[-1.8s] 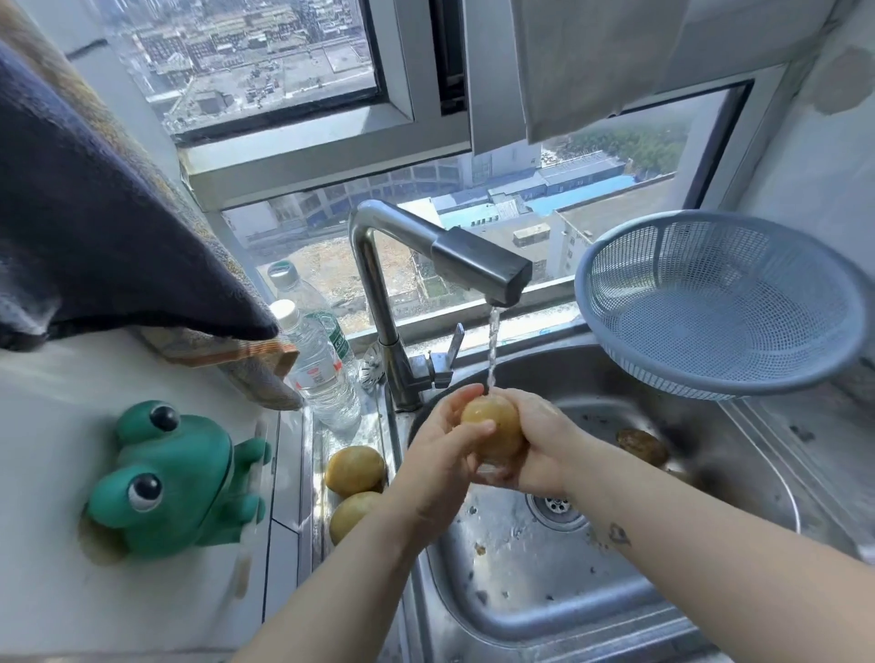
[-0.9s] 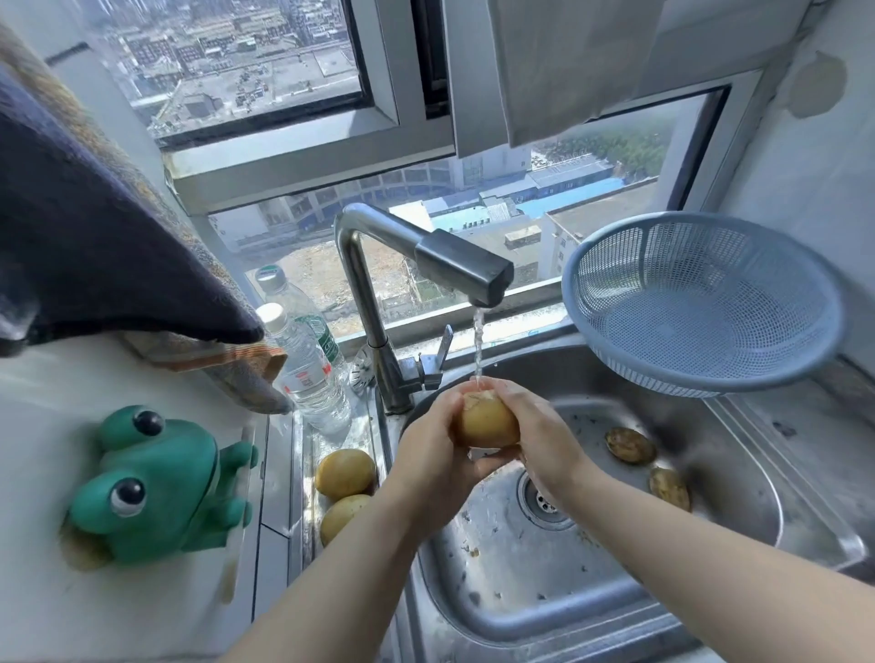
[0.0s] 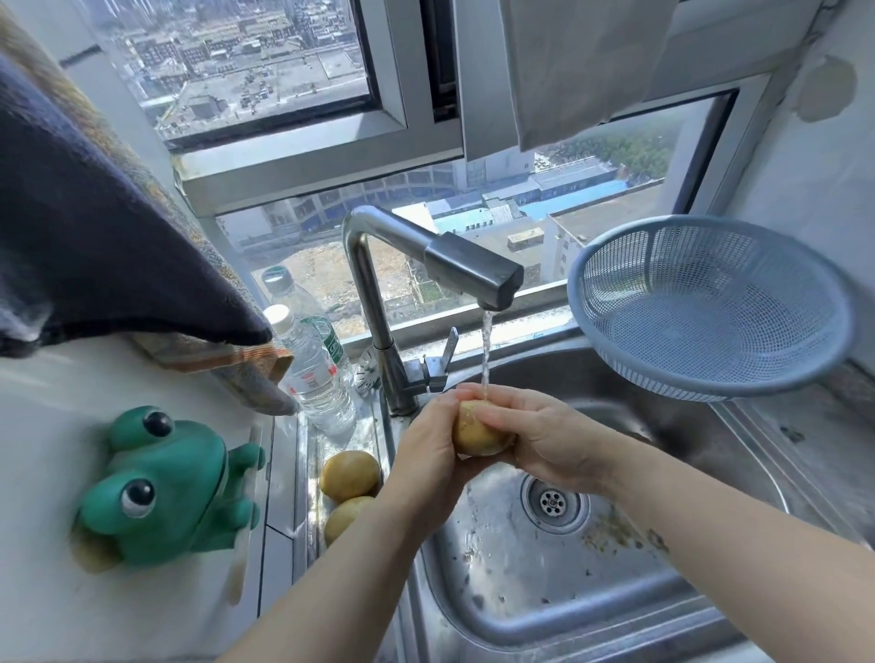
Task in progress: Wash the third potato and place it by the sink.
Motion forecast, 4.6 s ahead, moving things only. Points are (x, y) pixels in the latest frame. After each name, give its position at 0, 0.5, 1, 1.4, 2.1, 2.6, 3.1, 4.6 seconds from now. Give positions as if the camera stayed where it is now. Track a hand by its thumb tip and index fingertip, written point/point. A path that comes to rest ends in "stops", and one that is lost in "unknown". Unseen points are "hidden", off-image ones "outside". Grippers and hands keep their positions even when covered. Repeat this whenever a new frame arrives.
large yellow potato: (483, 429) (487, 427) (482, 424) (488, 426) (482, 423) (488, 429) (480, 418) (433, 419)
left hand: (469, 393)/(495, 392) (470, 399)/(491, 397) (456, 392)/(484, 392) (458, 390)/(489, 393) (459, 389)/(489, 388) (459, 393)/(490, 395) (451, 382)/(477, 382) (407, 379)/(429, 395)
right hand: (468, 410)/(440, 402) (474, 449)/(445, 405) (474, 405)/(441, 398) (461, 412)/(445, 393) (476, 411)/(439, 397) (482, 442)/(446, 405) (478, 460)/(444, 387) (448, 404)/(448, 405)

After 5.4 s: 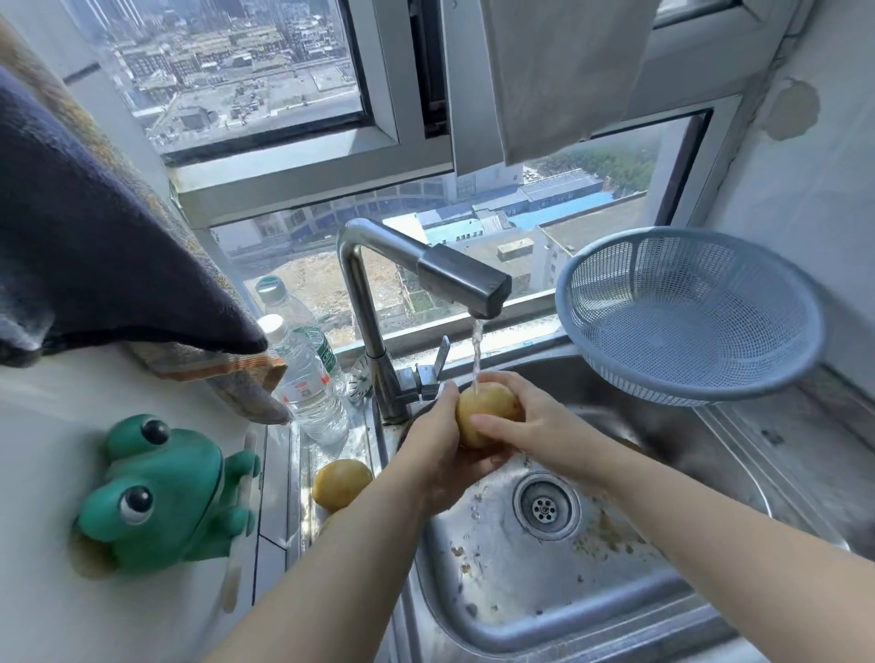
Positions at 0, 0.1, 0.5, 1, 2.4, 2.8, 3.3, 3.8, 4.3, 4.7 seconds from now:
large yellow potato: (487, 413) (501, 407) (507, 426) (466, 436) (471, 438) (461, 447) (473, 434) (474, 425) stops
left hand: (460, 377)/(497, 402) (479, 374)/(514, 395) (490, 412)/(497, 392) (450, 406)/(481, 399) (458, 401)/(479, 400) (454, 408)/(490, 439) (468, 382)/(507, 416) (456, 392)/(489, 412) (463, 382)/(490, 377) (460, 386)/(490, 403)
right hand: (469, 417)/(467, 379) (481, 395)/(480, 376) (475, 428)/(481, 389) (455, 386)/(439, 407) (457, 385)/(441, 401) (465, 406)/(433, 405) (469, 373)/(442, 394) (453, 417)/(454, 381) (453, 409)/(450, 380) (467, 393)/(453, 384)

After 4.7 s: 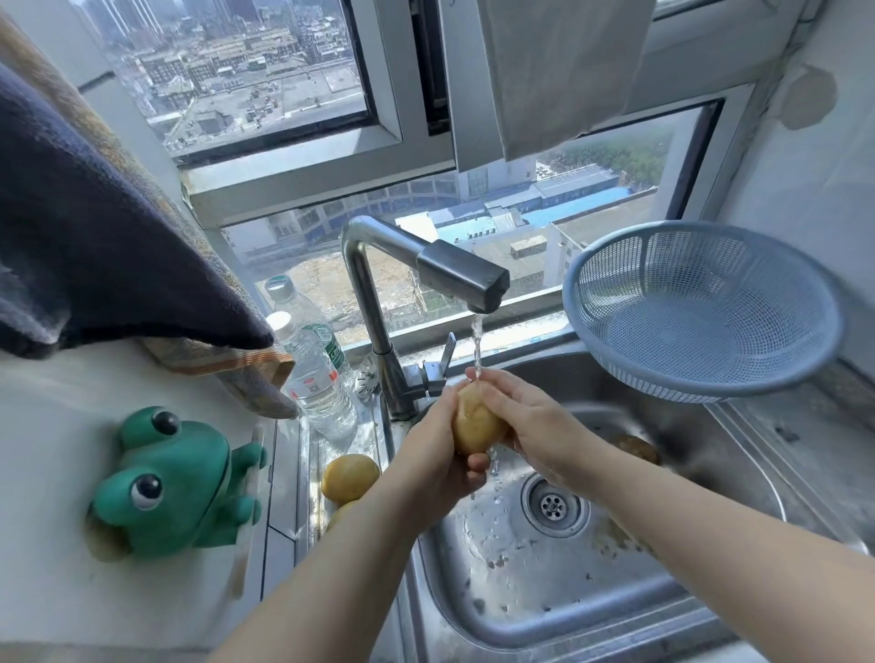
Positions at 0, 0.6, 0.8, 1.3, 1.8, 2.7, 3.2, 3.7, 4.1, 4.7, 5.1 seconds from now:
large yellow potato: (479, 418) (470, 416) (455, 419) (480, 412) (510, 398) (426, 401) (449, 402) (429, 404) (436, 410) (471, 416) (475, 430)
left hand: (463, 381)/(494, 398) (465, 389)/(492, 400) (441, 390)/(489, 419) (466, 372)/(482, 382) (491, 355)/(509, 360) (400, 373)/(426, 374) (441, 383)/(466, 381) (422, 377)/(457, 390) (427, 380)/(464, 402) (454, 376)/(503, 395) (460, 384)/(495, 411)
right hand: (471, 388)/(457, 379) (488, 375)/(460, 393) (469, 398)/(454, 370) (484, 372)/(468, 386) (518, 374)/(485, 375) (479, 355)/(428, 385) (483, 381)/(448, 370) (474, 336)/(439, 352) (480, 336)/(436, 351) (465, 405)/(463, 381) (461, 387)/(473, 391)

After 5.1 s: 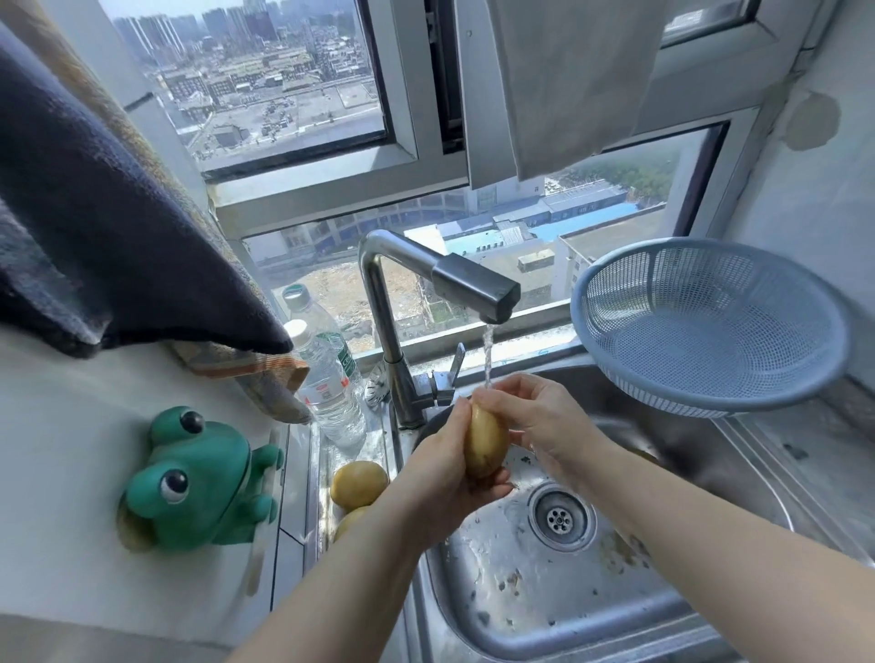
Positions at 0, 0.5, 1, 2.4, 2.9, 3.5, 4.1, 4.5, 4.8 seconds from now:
large yellow potato: (484, 437) (486, 445) (482, 445) (483, 439) (475, 438) (475, 434) (468, 424) (510, 459) (525, 522)
left hand: (470, 392)/(503, 419) (474, 400)/(504, 431) (475, 402)/(496, 430) (460, 400)/(470, 414) (456, 400)/(471, 411) (456, 395)/(480, 409) (451, 404)/(491, 437) (475, 424)/(524, 481) (499, 534)/(493, 489)
right hand: (471, 395)/(483, 399) (469, 398)/(466, 409) (486, 400)/(459, 404) (485, 400)/(459, 404) (484, 432)/(458, 402) (480, 393)/(456, 404) (481, 377)/(465, 411) (502, 482)/(498, 440) (503, 547)/(519, 503)

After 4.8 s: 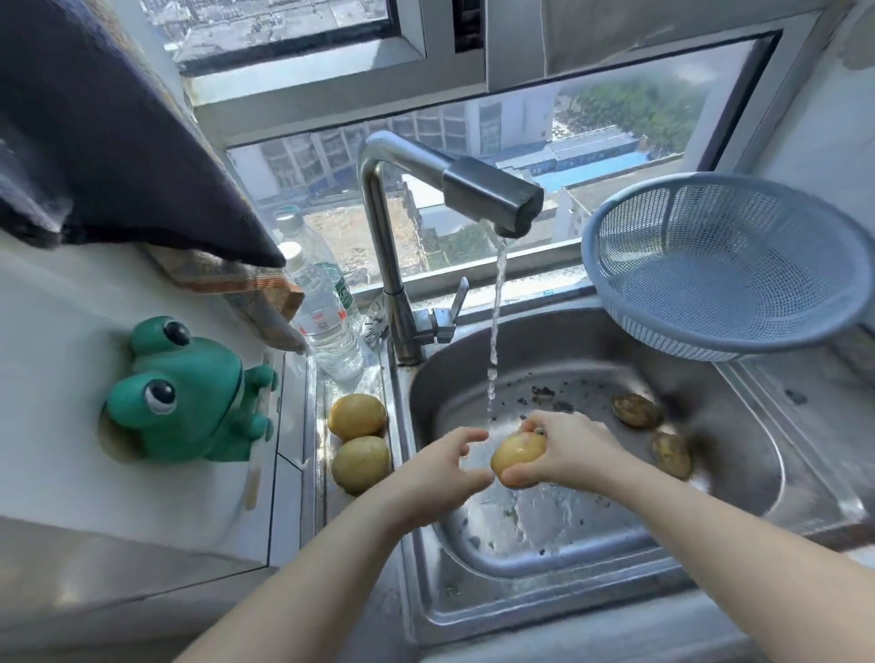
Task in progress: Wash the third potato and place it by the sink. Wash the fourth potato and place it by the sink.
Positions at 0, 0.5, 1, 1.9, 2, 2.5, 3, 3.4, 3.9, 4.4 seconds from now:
large yellow potato: (521, 457) (395, 519) (366, 526) stops
small muddy potato: (671, 455) (671, 455) (671, 455) (662, 464) (606, 462) (491, 421) (492, 419) (488, 429) (488, 432) (488, 436)
left hand: (497, 465)/(491, 424) (392, 529)/(400, 474) (473, 512)/(466, 462) (590, 442)/(585, 436) (580, 449)/(574, 446) (475, 401)/(501, 406) (498, 399)/(505, 395) (481, 423)/(496, 419) (491, 413)/(491, 412) (480, 423)/(483, 409)
right hand: (499, 477)/(516, 438) (405, 489)/(420, 478) (496, 468)/(502, 471) (647, 459)/(641, 453) (598, 470)/(601, 456) (480, 397)/(479, 400) (490, 398)/(470, 396) (471, 415)/(478, 411) (489, 407)/(482, 395) (488, 422)/(484, 420)

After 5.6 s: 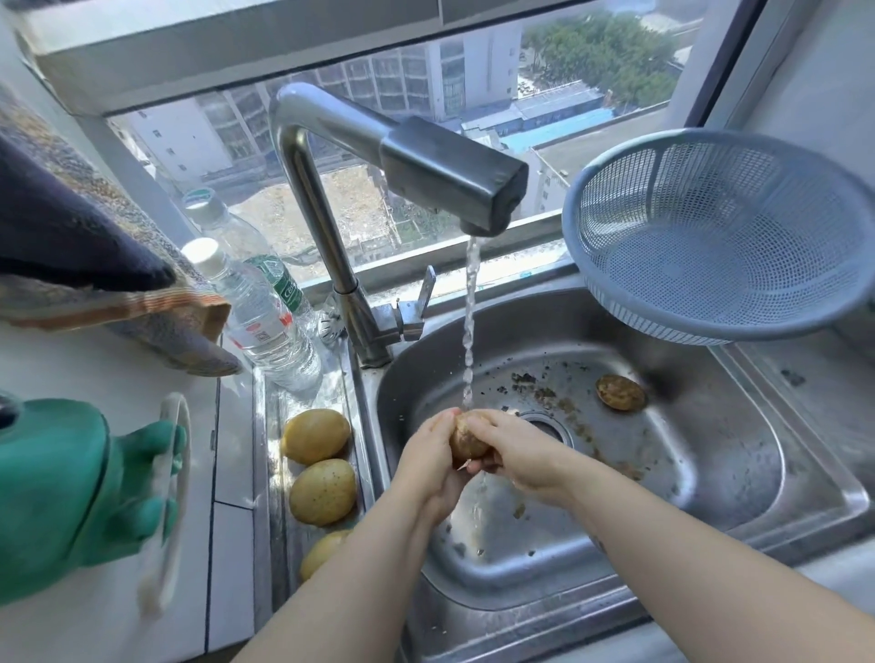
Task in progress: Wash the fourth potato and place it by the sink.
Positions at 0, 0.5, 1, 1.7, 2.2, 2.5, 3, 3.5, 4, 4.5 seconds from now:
small muddy potato: (469, 439) (464, 434) (474, 412) (470, 415) (469, 408) (471, 407) (473, 410) (473, 409) (472, 407) (467, 411)
left hand: (455, 412)/(472, 412) (451, 412)/(472, 407) (456, 390)/(480, 388) (447, 392)/(473, 390) (448, 384)/(472, 382) (450, 385)/(472, 382) (451, 389)/(473, 392) (453, 387)/(469, 388) (459, 386)/(474, 384) (443, 387)/(471, 399)
right hand: (461, 421)/(445, 424) (461, 421)/(440, 412) (461, 411)/(456, 381) (453, 431)/(446, 395) (461, 420)/(444, 387) (463, 422)/(447, 385) (467, 433)/(449, 391) (462, 421)/(451, 389) (468, 418)/(452, 387) (461, 397)/(447, 392)

